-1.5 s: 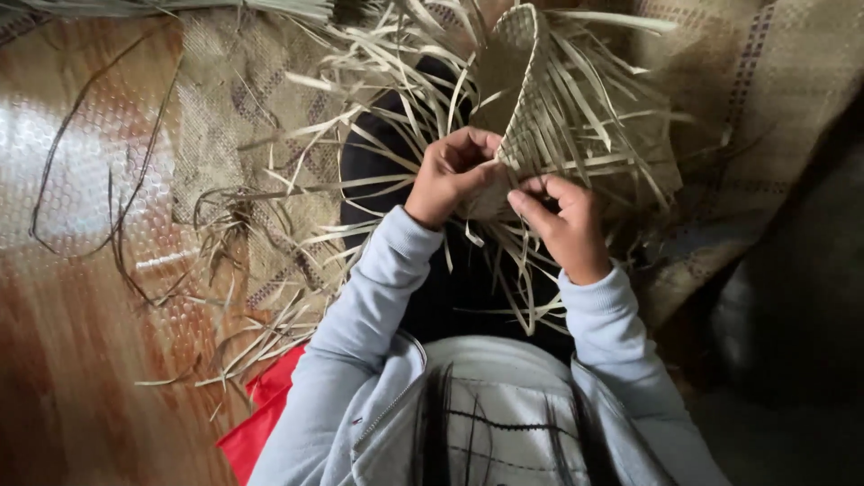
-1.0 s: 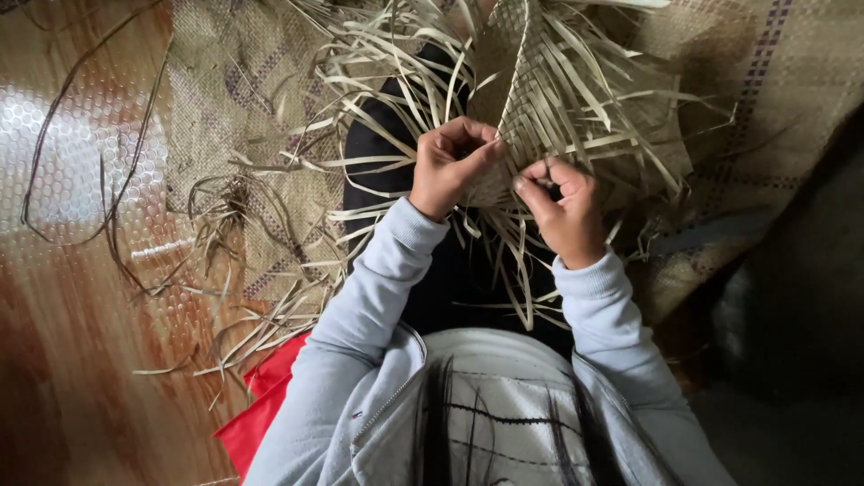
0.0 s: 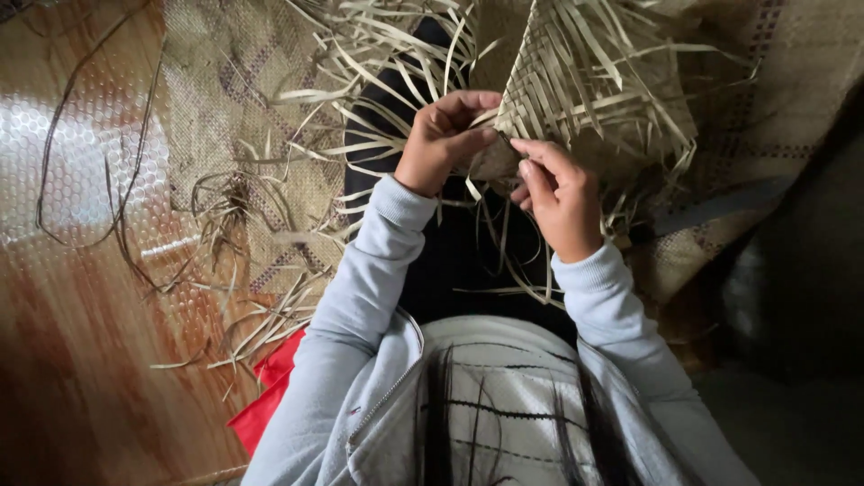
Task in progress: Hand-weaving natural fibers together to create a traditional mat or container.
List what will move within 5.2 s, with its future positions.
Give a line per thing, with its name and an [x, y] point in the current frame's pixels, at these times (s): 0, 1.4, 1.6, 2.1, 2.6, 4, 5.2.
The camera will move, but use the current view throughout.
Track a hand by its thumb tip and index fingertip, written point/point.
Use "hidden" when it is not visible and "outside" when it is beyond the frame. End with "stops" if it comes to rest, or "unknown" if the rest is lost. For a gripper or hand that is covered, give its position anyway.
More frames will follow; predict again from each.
partly woven straw basket with loose strips: [567, 78] [552, 91] [557, 89] [555, 96] stops
thin dark metal weaving pin: hidden [526, 141] [531, 151] [516, 154] [501, 139] [504, 142] [510, 149]
left hand: [499, 135]/[497, 95] [488, 142]/[495, 124] [490, 146]/[497, 125] [487, 141]/[494, 120] [488, 144]/[493, 114] [481, 140]/[494, 124] [487, 143]/[493, 141]
right hand: [527, 162]/[513, 142] [531, 158]/[520, 144] [511, 164]/[524, 161] [523, 177]/[514, 153] [522, 171]/[509, 145] [517, 166]/[506, 147] [518, 160]/[515, 152]

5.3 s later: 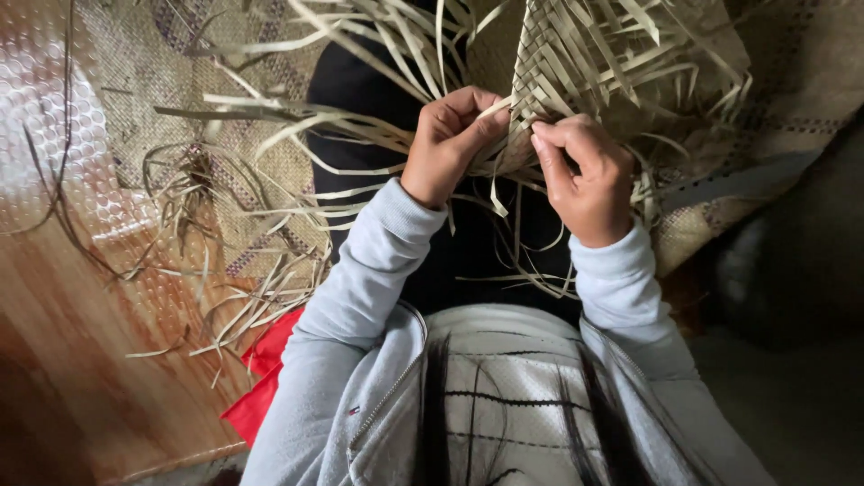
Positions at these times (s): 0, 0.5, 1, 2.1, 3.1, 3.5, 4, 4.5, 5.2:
partly woven straw basket with loose strips: [583, 68] [597, 81] [602, 78] [599, 75] [599, 71] [612, 68] [636, 70] [634, 72] [610, 69]
thin dark metal weaving pin: [528, 127] [531, 120] [532, 125] [535, 128] [534, 130] [538, 130] [564, 137] [564, 134] [605, 158]
left hand: [501, 121]/[507, 116] [456, 113]/[490, 79] [489, 119]/[513, 110] [503, 124]/[508, 122] [514, 124]/[516, 122] [537, 111]/[516, 126] [532, 128]/[532, 124] [548, 124]/[532, 122] [527, 89]/[523, 94]
right hand: [536, 138]/[536, 132] [540, 135]/[544, 129] [541, 142]/[550, 142] [541, 146]/[549, 143] [543, 148]/[554, 145] [549, 150]/[553, 140] [576, 146]/[572, 138] [576, 157]/[573, 140] [598, 184]/[592, 152]

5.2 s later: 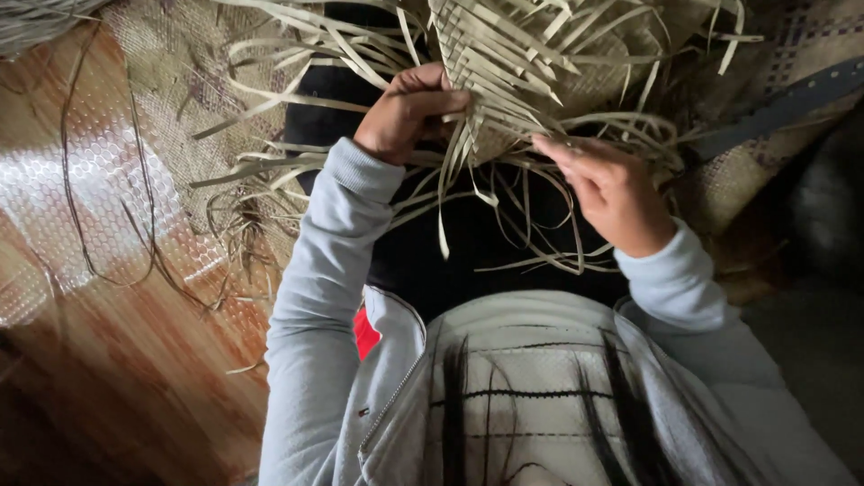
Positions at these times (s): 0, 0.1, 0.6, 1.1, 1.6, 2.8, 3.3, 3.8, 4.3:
partly woven straw basket with loose strips: [533, 57] [531, 57] [538, 60] [514, 41] outside [513, 17] [513, 14] [507, 15] [509, 25]
thin dark metal weaving pin: [556, 140] [571, 148] [577, 152] [514, 119] [532, 100] [443, 88] stops
left hand: [462, 97]/[458, 103] [456, 95]/[459, 99] [483, 134]/[481, 113] [443, 110]/[439, 95] [452, 91]/[445, 61] [436, 116]/[424, 58] [434, 107]/[423, 72] [437, 94]/[426, 69] [448, 100]/[439, 75]
right hand: [560, 166]/[537, 139] [575, 175]/[554, 149] [580, 158]/[586, 151] [485, 133]/[503, 142] [484, 122]/[502, 126] [480, 124]/[444, 97] [473, 120]/[443, 94] [466, 116]/[435, 92] [467, 108]/[450, 99]

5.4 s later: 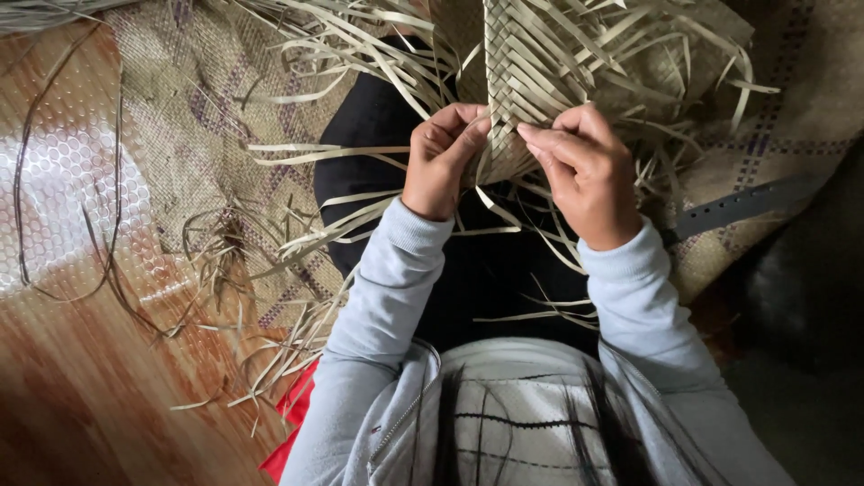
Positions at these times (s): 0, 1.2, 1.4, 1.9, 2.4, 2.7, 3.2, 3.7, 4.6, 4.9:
thin dark metal weaving pin: [509, 126] [509, 136] [507, 135] [504, 131] [507, 135] [507, 134] [508, 136] [507, 139] [527, 154] [518, 146]
left hand: [486, 121]/[490, 116] [485, 197]/[481, 192] [474, 209]/[489, 206] [472, 159]/[473, 150] [477, 131]/[484, 126] [479, 133]/[483, 129] [486, 134]/[488, 130] [483, 138]/[485, 136] [524, 152]/[488, 146] [505, 147]/[491, 150]
right hand: [533, 141]/[515, 128] [517, 138]/[520, 139] [518, 142]/[523, 139] [515, 143]/[521, 139] [523, 142]/[523, 139] [524, 142]/[524, 139] [522, 143]/[522, 140] [521, 145]/[519, 143] [534, 158]/[528, 161] [535, 161]/[526, 155]

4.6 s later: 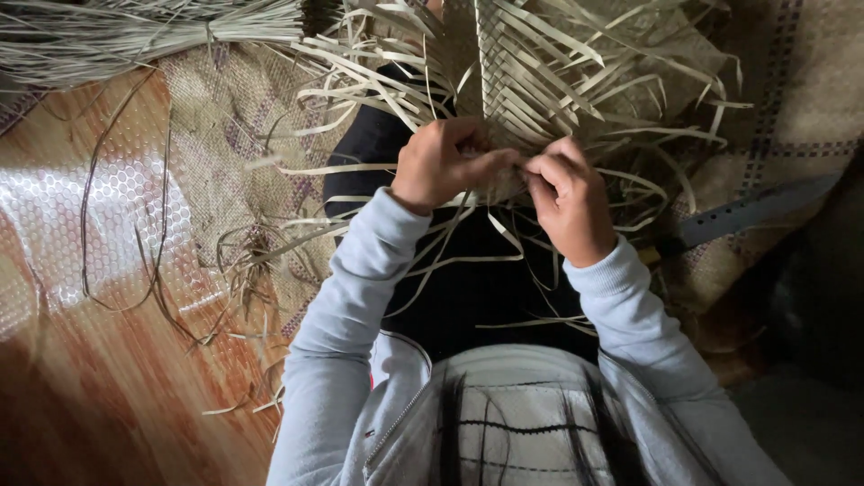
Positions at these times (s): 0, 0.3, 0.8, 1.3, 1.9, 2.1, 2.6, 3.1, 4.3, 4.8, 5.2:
partly woven straw basket with loose strips: [556, 86] [560, 85] [558, 85] [536, 84] [541, 80] [535, 84] [537, 81] [520, 79] [531, 70] stops
thin dark metal weaving pin: [518, 165] [509, 158] [518, 159] [611, 213] hidden hidden hidden hidden [472, 133] stops
left hand: [514, 163]/[482, 159] [497, 158]/[484, 162] [496, 143]/[491, 141] [457, 112]/[451, 110] [510, 161]/[490, 147] [497, 152]/[484, 140] [490, 151]/[484, 142] [464, 132]/[461, 111] [453, 147]/[455, 120] [451, 140]/[452, 110] [457, 145]/[455, 118]
right hand: [525, 169]/[519, 171] [526, 171]/[516, 166] [535, 182]/[525, 164] [624, 229]/[622, 213] [512, 165]/[516, 163] [502, 168]/[515, 159] [498, 160]/[507, 159] [484, 153]/[486, 149] [500, 159]/[474, 133] stops

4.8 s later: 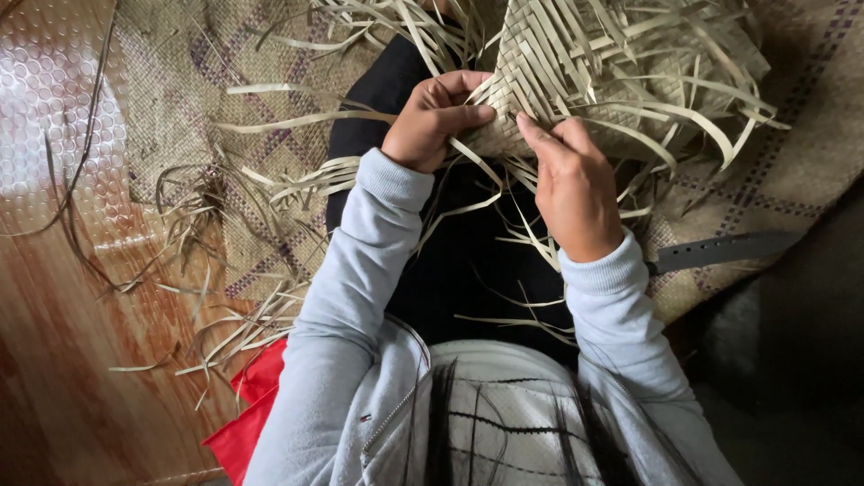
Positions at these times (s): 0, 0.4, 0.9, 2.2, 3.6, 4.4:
partly woven straw basket with loose strips: [597, 68] [599, 68] [601, 66] [598, 63] [599, 69] [613, 95]
left hand: [487, 116]/[498, 84] [494, 122]/[500, 93] [498, 122]/[498, 98] [492, 110]/[503, 101] [459, 139]/[462, 127] [438, 267]/[439, 243]
right hand: [538, 146]/[522, 115] [541, 147]/[517, 115] [532, 143]/[515, 107] [532, 135]/[517, 110] [532, 131]/[539, 122] [635, 202]/[647, 175]

